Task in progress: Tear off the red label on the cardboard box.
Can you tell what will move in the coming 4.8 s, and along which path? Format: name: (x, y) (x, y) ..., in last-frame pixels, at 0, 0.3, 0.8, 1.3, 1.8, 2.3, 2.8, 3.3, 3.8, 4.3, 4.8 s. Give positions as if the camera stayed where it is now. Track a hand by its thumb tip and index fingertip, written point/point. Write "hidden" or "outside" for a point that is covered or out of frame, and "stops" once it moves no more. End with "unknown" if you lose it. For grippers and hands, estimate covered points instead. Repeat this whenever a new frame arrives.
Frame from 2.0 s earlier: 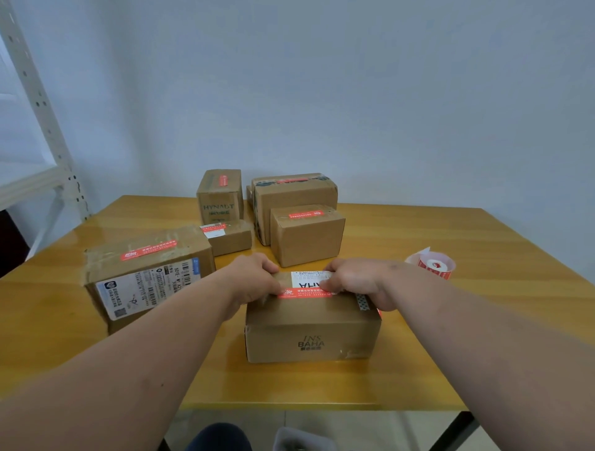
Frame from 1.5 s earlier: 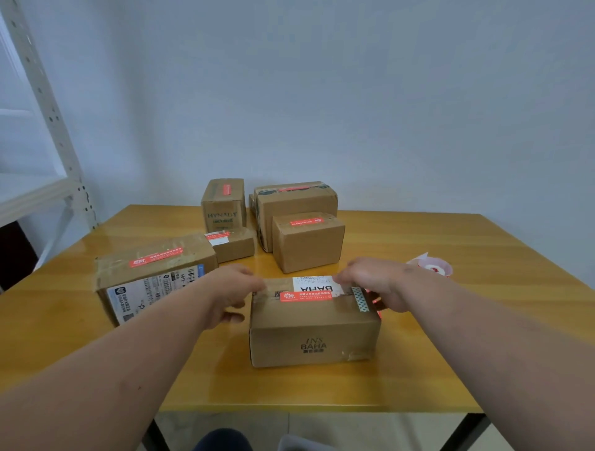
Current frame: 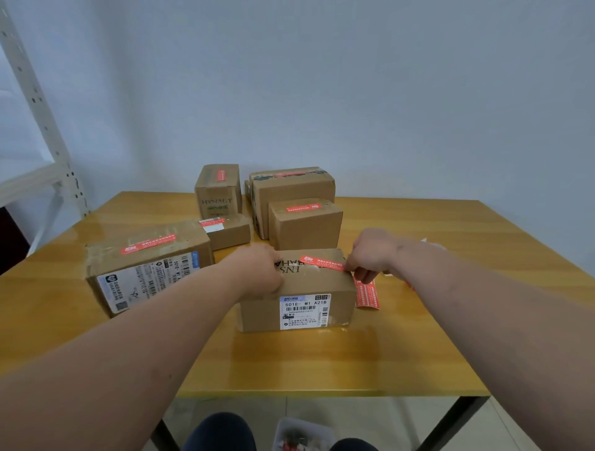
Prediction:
brown INS BAHA cardboard box: (297, 292) (297, 292) (296, 292) (297, 292) (297, 292) (298, 292) (296, 292) (296, 291) (298, 305) stops
red label strip: (324, 263) (322, 264) (322, 264) hidden hidden hidden hidden (322, 263) (322, 263) (330, 280) (334, 281)
left hand: (282, 269)/(281, 258) (283, 269)/(281, 260) (282, 270)/(279, 263) (282, 272)/(278, 262) (282, 271)/(276, 265) (282, 270)/(276, 264) (284, 271)/(277, 264) (285, 272)/(276, 266) (280, 266)/(305, 258) (281, 271)/(293, 257) (280, 270)/(292, 258)
right hand: (348, 265)/(355, 270) (345, 265)/(351, 270) (344, 264)/(350, 268) (293, 259)/(305, 257) (296, 248)/(306, 256) (300, 248)/(309, 254) (298, 250)/(310, 254) (319, 236)/(319, 246) (324, 270)/(327, 268) (313, 271)/(304, 272) (318, 262)/(310, 271)

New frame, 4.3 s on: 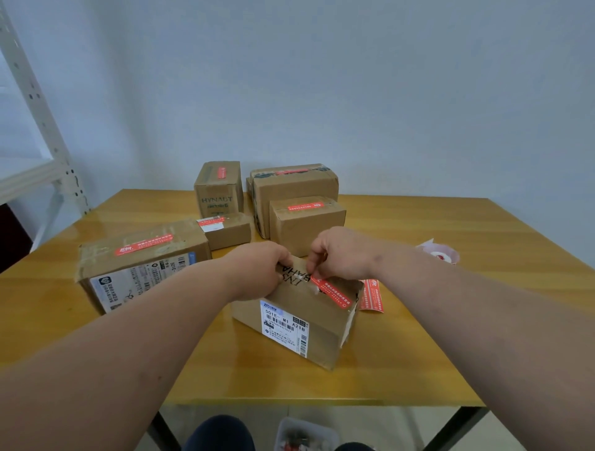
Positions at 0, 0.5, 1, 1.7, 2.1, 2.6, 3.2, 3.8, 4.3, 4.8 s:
brown INS BAHA cardboard box: (297, 311) (298, 311) (298, 310) (298, 310) (297, 311) (300, 308) (319, 311) stops
red label strip: (330, 291) (334, 293) (333, 294) (342, 295) (352, 299) (367, 297) (360, 292) (332, 273) (318, 290) (313, 290)
left hand: (281, 273)/(294, 259) (280, 273)/(293, 259) (280, 273)/(293, 258) (280, 273)/(293, 259) (279, 272)/(294, 260) (309, 290)/(295, 257) (306, 292)/(294, 263) (308, 262)/(298, 269) (295, 271)/(289, 275) (293, 277)/(285, 271)
right hand: (315, 273)/(306, 274) (320, 264)/(311, 273) (325, 264)/(302, 258) (325, 251)/(318, 256) (332, 241)/(327, 250) (346, 237)/(341, 246) (340, 241)/(355, 248) (328, 235)/(337, 245) (328, 265)/(336, 266) (328, 274)/(336, 271)

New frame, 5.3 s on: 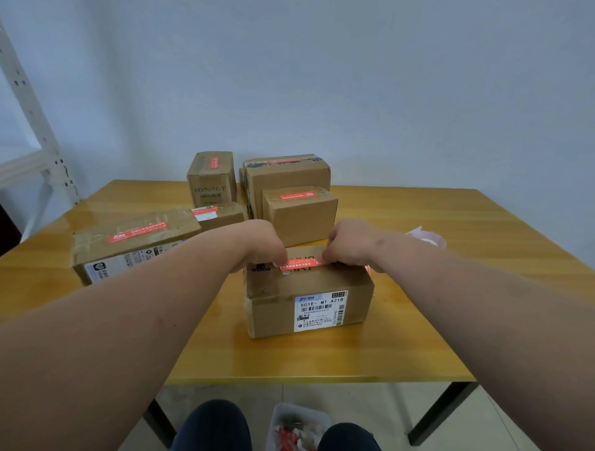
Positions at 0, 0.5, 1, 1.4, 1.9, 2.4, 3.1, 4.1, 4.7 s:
left hand: (286, 262)/(279, 258) (284, 263)/(277, 259) (287, 262)/(277, 263) (280, 267)/(273, 259) (284, 272)/(278, 258) (280, 273)/(281, 259) (284, 273)/(280, 259) (288, 273)/(282, 258) (283, 265)/(282, 255)
right hand: (320, 258)/(332, 257) (316, 258)/(325, 259) (315, 259)/(329, 260) (329, 260)/(330, 247) (323, 270)/(323, 254) (316, 264)/(320, 258) (317, 273)/(322, 259) (313, 273)/(320, 261) (326, 264)/(325, 259)

